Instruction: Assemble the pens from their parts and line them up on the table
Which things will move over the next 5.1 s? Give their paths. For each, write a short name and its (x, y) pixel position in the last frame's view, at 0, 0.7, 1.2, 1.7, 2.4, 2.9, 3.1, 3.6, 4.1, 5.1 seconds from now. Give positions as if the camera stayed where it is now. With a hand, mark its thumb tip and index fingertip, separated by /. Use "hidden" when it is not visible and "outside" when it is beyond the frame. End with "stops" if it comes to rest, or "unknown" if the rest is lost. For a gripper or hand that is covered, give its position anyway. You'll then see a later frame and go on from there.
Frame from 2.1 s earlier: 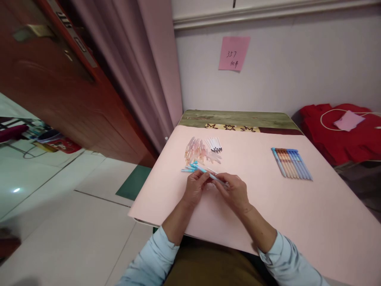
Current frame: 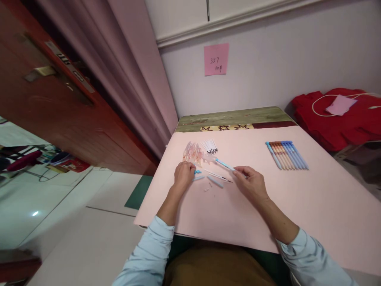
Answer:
light blue pen: (229, 168) (228, 169) (229, 168) (225, 168) (222, 169) (224, 170) (222, 170) (222, 168) (267, 148) (270, 149)
left hand: (192, 168)/(195, 171) (194, 167)/(194, 167) (194, 167)/(195, 164) (208, 161)/(206, 160) (205, 163)/(203, 161) (209, 164)/(207, 163) (209, 164)/(207, 163) (206, 165)/(202, 163) (182, 177)/(180, 175) (185, 178)/(185, 177)
right hand: (235, 172)/(234, 171) (234, 172)/(233, 172) (234, 172)/(233, 170) (232, 173)/(231, 172) (231, 174)/(230, 174) (231, 175)/(231, 173) (230, 176)/(230, 175) (232, 174)/(231, 174) (272, 157)/(272, 158) (275, 156)/(275, 156)

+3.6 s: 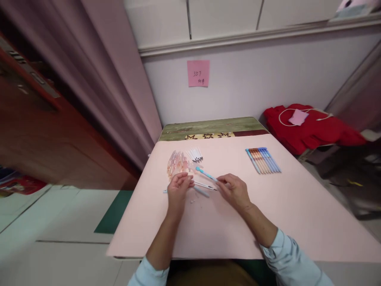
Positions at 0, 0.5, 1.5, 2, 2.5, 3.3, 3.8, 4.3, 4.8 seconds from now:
light blue pen: (211, 177) (250, 156) (253, 156) (254, 163) stops
pale blue lower pen barrel: (202, 192) (202, 192) (202, 192) (202, 192) (202, 192) (226, 170) (218, 179) (218, 183) (218, 183)
left hand: (194, 176)/(191, 174) (169, 191)/(167, 188) (172, 191)/(172, 189) (167, 191)/(166, 190) unknown
right hand: (220, 183)/(219, 183) (255, 164)/(255, 165) (257, 163)/(257, 163) (218, 183)/(216, 186) (220, 184)/(219, 186) (228, 175)/(228, 175) (223, 182)/(223, 182) stops

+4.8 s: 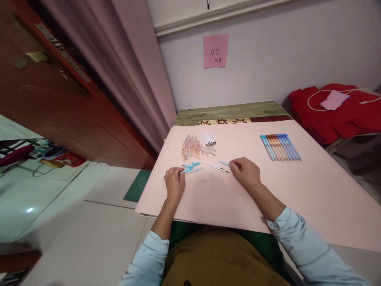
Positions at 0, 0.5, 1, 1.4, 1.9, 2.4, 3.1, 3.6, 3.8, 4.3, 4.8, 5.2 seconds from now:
bright blue upper pen barrel: (186, 171) (189, 171) (214, 174) (223, 162) (229, 155) (230, 155) (231, 154) (225, 158) (222, 161) (220, 163) (220, 169) (221, 165)
left hand: (183, 173)/(185, 172) (189, 173)/(190, 170) (210, 175)/(208, 170) (180, 169)/(183, 169) (181, 168)/(182, 171) (204, 172)/(205, 174) (225, 172)/(226, 176) (220, 168)/(220, 169) (212, 154)/(209, 158) (214, 153)/(212, 156) (218, 158)/(216, 160) (215, 158)/(214, 160)
right hand: (233, 164)/(231, 166) (226, 166)/(225, 163) (219, 176)/(217, 172) (226, 164)/(226, 163) (232, 159)/(232, 158) (233, 158)/(233, 158) (234, 157)/(232, 157) (230, 160)/(229, 161) (226, 164)/(223, 165) (223, 166)/(222, 169) (222, 173)/(220, 175) (223, 171)/(220, 170)

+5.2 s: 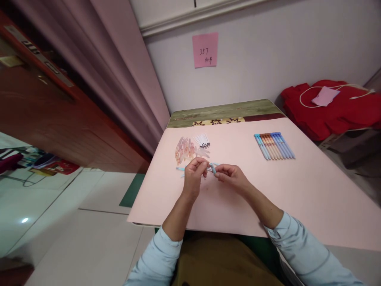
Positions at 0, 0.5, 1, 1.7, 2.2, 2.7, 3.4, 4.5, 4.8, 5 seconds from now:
bright blue upper pen barrel: (214, 169) (220, 162) (216, 166) (212, 171) (211, 172) (211, 172) (198, 165) (180, 176) (183, 178) (188, 181)
left hand: (207, 163)/(207, 165) (188, 166)/(187, 167) (200, 178)/(203, 180) (200, 163)/(200, 160) (203, 163)/(203, 162) (206, 165)/(207, 164) (198, 164)/(197, 165) (179, 175)/(183, 174) (183, 177)/(186, 175) (187, 180)/(190, 178)
right hand: (216, 175)/(214, 174) (219, 168)/(219, 167) (216, 171)/(217, 170) (214, 177)/(214, 176) (213, 178)/(214, 178) (213, 178)/(213, 177) (221, 167)/(219, 167) (205, 182)/(202, 182) (202, 183)/(201, 184) (204, 178)/(203, 178)

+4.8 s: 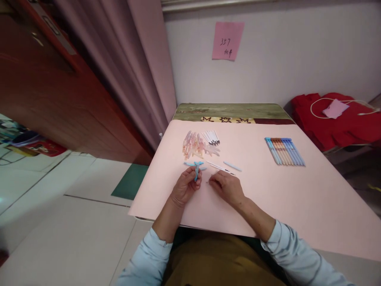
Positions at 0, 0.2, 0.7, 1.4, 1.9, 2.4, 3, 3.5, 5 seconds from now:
pale blue lower pen barrel: (232, 166) (232, 166) (232, 166) (232, 166) (232, 166) (232, 166) (232, 166) (232, 166) (225, 186)
bright blue upper pen barrel: (196, 174) (202, 177) (208, 181) (210, 185) (200, 171) (198, 169) (200, 173) (201, 173) (196, 171)
white pen refill: (219, 168) (219, 168) (219, 168) (219, 168) (219, 168) (219, 168) (217, 168) (208, 174) (209, 174)
left hand: (197, 173)/(198, 171) (202, 176)/(202, 174) (207, 181)/(208, 180) (208, 186)/(209, 185) (199, 170)/(202, 169) (197, 168)/(200, 168) (201, 172)/(203, 169) (201, 173)/(205, 168) (196, 170)/(197, 166)
right hand: (212, 181)/(210, 182) (217, 175)/(215, 175) (215, 177)/(215, 178) (212, 186)/(214, 184) (241, 166)/(240, 166) (233, 170)/(233, 171) (227, 174)/(227, 178) (214, 181)/(215, 186) (229, 191)/(224, 187)

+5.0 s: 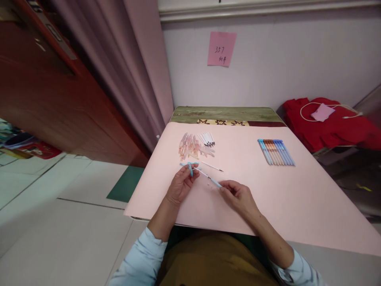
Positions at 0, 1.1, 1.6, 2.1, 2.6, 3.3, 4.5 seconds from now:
pale blue lower pen barrel: (218, 184) (222, 176) (224, 176) (220, 179) (216, 182) (213, 184) (208, 182)
bright blue upper pen barrel: (191, 171) (196, 172) (201, 176) (198, 177) (194, 174) stops
white pen refill: (202, 173) (218, 166) (213, 175) hidden hidden hidden hidden
left hand: (191, 170)/(192, 166) (197, 173)/(200, 171) (202, 178)/(200, 176) (202, 178)/(200, 176) (197, 175)/(196, 172) (198, 174)/(197, 172) (199, 175)/(199, 173)
right hand: (222, 189)/(218, 187) (224, 178)/(221, 177) (229, 178)/(225, 177) (223, 179)/(222, 178) (215, 185)/(218, 183) (213, 184)/(215, 186) (212, 183)/(210, 188)

